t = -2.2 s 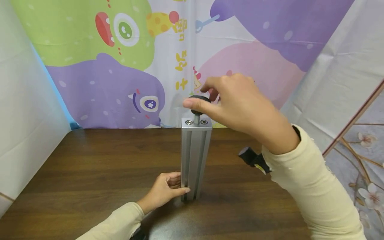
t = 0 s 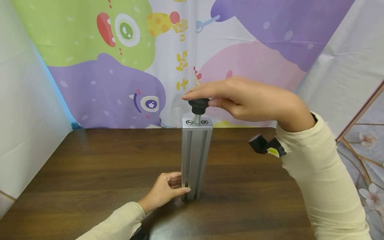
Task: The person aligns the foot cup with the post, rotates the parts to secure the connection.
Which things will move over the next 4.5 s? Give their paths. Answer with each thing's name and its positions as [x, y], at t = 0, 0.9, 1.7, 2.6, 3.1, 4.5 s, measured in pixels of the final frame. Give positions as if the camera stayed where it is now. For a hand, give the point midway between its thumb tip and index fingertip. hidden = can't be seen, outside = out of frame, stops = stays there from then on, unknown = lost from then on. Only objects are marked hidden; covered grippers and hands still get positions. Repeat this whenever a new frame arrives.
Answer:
right hand: [197, 102] [193, 107] [197, 106] [196, 112] [196, 111] [197, 107]

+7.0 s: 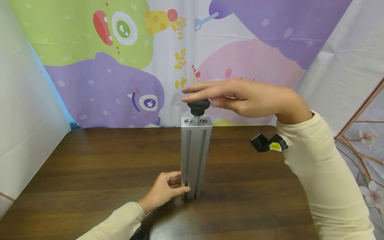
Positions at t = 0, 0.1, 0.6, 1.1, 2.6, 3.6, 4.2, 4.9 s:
right hand: [198, 104] [196, 105] [195, 107] [193, 104] [190, 106] [190, 108] [190, 106] [194, 106]

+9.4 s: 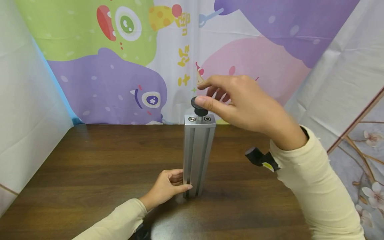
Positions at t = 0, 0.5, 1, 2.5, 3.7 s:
right hand: [194, 99] [198, 107] [198, 112] [197, 108] [200, 106]

